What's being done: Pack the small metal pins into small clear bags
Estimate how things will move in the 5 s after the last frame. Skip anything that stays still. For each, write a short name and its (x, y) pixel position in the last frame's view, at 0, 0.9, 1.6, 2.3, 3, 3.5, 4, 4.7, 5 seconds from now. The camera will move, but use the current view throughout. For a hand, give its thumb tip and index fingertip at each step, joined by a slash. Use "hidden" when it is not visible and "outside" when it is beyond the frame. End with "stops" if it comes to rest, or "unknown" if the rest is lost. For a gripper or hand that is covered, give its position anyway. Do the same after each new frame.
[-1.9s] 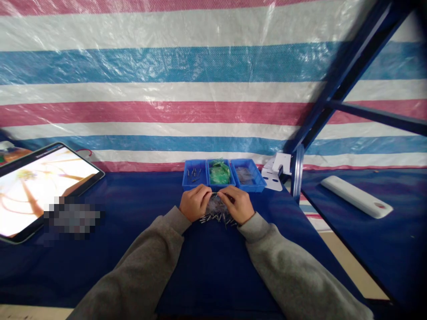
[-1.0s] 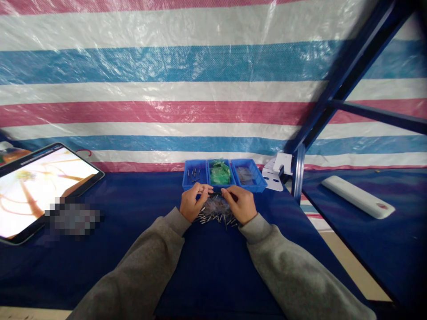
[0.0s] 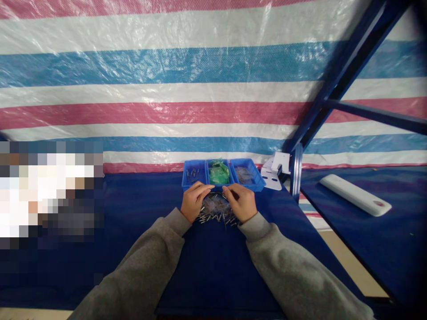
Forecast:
small clear bag: (218, 188) (216, 191) (195, 168) hidden hidden hidden hidden hidden hidden
left hand: (209, 190)/(216, 188) (213, 192)/(212, 191) (198, 169)/(201, 164) (206, 196)/(202, 196) (213, 195)/(212, 195) (213, 193)/(213, 192) (211, 194)/(213, 194) (211, 193)/(213, 194) (211, 190)/(212, 190)
right hand: (225, 189)/(224, 195) (223, 192)/(220, 198) (221, 192)/(220, 198) (218, 196)/(217, 199) (222, 191)/(219, 188) (223, 190)/(220, 192) (222, 192)/(220, 190) (222, 192)/(224, 194) (221, 193)/(221, 195)

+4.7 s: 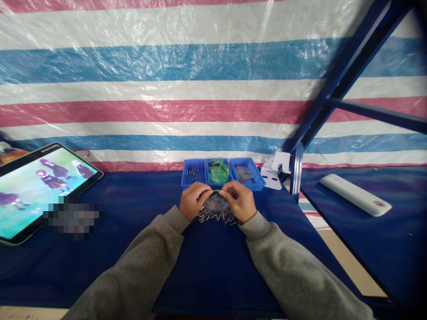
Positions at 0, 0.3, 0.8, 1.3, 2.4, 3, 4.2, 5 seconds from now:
small clear bag: (216, 195) (215, 191) (219, 185) (215, 192) (215, 193) (217, 188) (216, 191) (217, 186)
left hand: (211, 193)/(212, 193) (211, 189)/(212, 189) (209, 189)/(214, 182) (213, 192)/(211, 187) (212, 191)/(209, 190) (209, 189)/(209, 187) (212, 191)/(212, 191) (209, 188)/(212, 184)

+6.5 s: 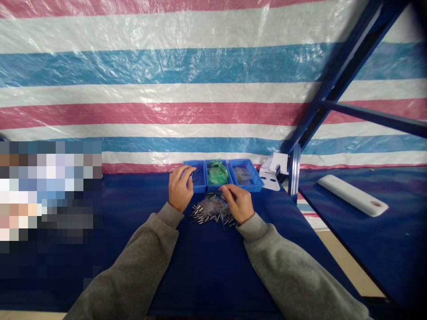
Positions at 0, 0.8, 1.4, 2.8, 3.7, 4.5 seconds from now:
small clear bag: hidden (210, 203) (214, 199) (213, 194) stops
left hand: (192, 177)/(197, 169) (206, 197)/(205, 198) (211, 202)/(209, 201) (209, 194)/(210, 193) (210, 194)/(210, 194) (210, 193)/(207, 189)
right hand: (224, 189)/(220, 191) (218, 204)/(215, 203) (220, 197)/(218, 199) (219, 192)/(216, 193) (219, 194)/(217, 197) (218, 196)/(215, 197)

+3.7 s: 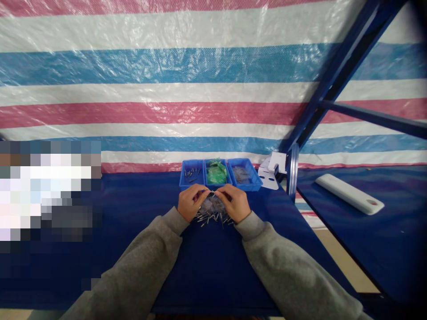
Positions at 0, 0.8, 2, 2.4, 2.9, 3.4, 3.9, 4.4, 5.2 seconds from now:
left hand: (209, 193)/(209, 193) (209, 192)/(206, 188) (208, 191)/(204, 193) (207, 190)/(204, 192) (209, 192)/(208, 191) (203, 188)/(203, 188) (206, 191)/(206, 190) (208, 191)/(207, 184) (206, 190)/(205, 196)
right hand: (217, 193)/(216, 196) (216, 195)/(213, 196) (219, 191)/(217, 193) (220, 191)/(217, 194) (220, 190)/(218, 193) (224, 188)/(219, 187) (223, 189)/(218, 189) (217, 194)/(215, 191) (216, 195)/(214, 194)

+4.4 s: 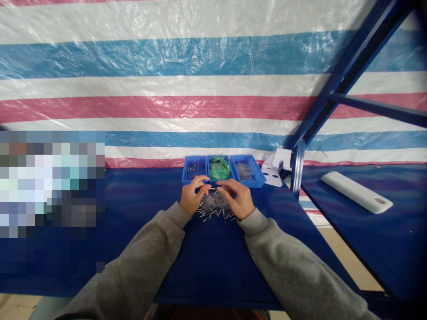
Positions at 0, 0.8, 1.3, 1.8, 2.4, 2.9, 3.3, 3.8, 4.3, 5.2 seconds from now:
small clear bag: (213, 187) (212, 187) (215, 185) (214, 185) (194, 164) hidden hidden hidden hidden hidden
small clear bag: hidden hidden hidden hidden hidden hidden hidden (207, 198) (207, 197) (214, 187)
left hand: (210, 187)/(209, 180) (209, 186)/(207, 191) (206, 184)/(207, 184) (205, 187)/(211, 183) (195, 163)/(198, 159) (196, 169)/(197, 160) (199, 180)/(202, 181) (203, 188)/(204, 189) (204, 192)/(203, 193) (210, 189)/(209, 187)
right hand: (220, 189)/(217, 187) (219, 190)/(217, 189) (223, 186)/(217, 186) (222, 187)/(218, 188) (221, 187)/(217, 189) (222, 187)/(218, 189) (215, 197)/(214, 197) (209, 200)/(212, 197) (213, 198)/(213, 199) (222, 186)/(222, 187)

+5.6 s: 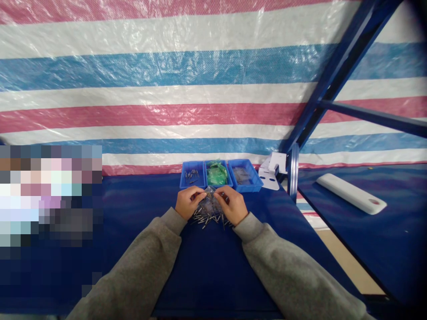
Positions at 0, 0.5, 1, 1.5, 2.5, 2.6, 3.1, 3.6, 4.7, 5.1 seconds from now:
left hand: (206, 194)/(206, 196) (209, 197)/(209, 195) (208, 195)/(208, 195) (207, 191)/(205, 187) (210, 196)/(210, 194) (209, 194)/(209, 193) (207, 191)/(209, 195) (208, 193)/(202, 186) (209, 195)/(208, 193) (208, 191)/(206, 187)

